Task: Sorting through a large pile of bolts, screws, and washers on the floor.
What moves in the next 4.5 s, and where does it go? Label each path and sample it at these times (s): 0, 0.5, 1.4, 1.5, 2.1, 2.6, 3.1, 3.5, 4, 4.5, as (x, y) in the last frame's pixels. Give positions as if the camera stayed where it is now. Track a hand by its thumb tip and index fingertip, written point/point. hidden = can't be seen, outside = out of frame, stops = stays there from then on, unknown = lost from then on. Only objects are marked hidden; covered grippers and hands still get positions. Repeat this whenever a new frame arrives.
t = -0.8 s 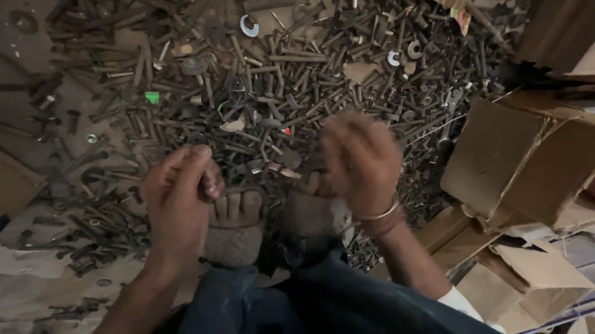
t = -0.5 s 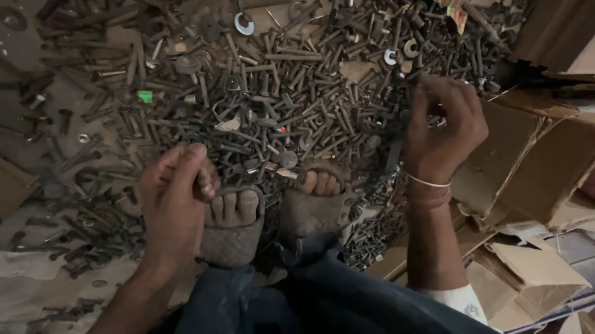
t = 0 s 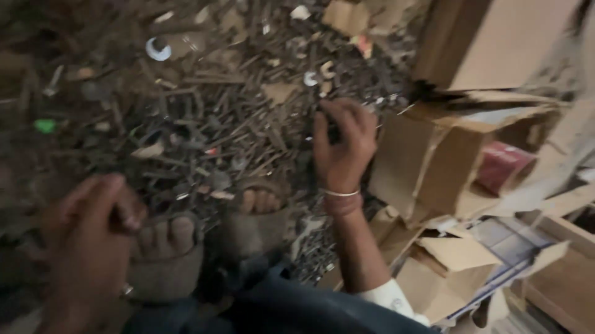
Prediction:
small red and green wrapper: (363, 45) (363, 45) hidden hidden (341, 82) stops
handful of dark bolts and washers: (113, 186) (113, 189) (113, 196) (112, 191) (108, 198) (116, 190) (120, 187) (126, 188) (158, 216) (151, 214)
left hand: (107, 177)/(119, 210) (110, 224)/(98, 182) (94, 194)/(99, 225) (103, 195)/(105, 231) (106, 199)/(113, 230) (112, 197)/(121, 231) (115, 197)/(121, 230) (120, 198)/(124, 231) (141, 194)/(173, 200) (139, 205)/(164, 192)
right hand: (322, 116)/(326, 104) (347, 103)/(355, 87) (322, 45)/outside (309, 58)/(339, 7) (366, 77)/(366, 54) (355, 36)/(366, 21) (333, 30)/(338, 17) (327, 26)/(330, 1) (237, 144)/(239, 138) (328, 52)/(332, 29)

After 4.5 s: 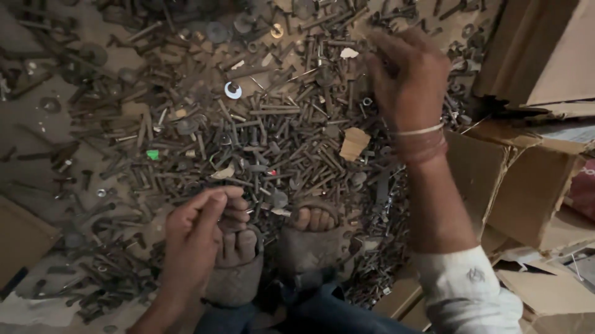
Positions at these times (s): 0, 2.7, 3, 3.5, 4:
brown corrugated cardboard scrap: (354, 144) (354, 144) (354, 144) (354, 144) (345, 98)
left hand: (214, 201)/(233, 191) (74, 249)/(79, 225) (243, 269)/(257, 253) (281, 272)/(272, 267) (282, 263)/(274, 260)
right hand: (373, 57)/(376, 35) (349, 111)/(350, 102) (285, 188)/(279, 140) (286, 186)/(276, 162) (355, 106)/(355, 101)

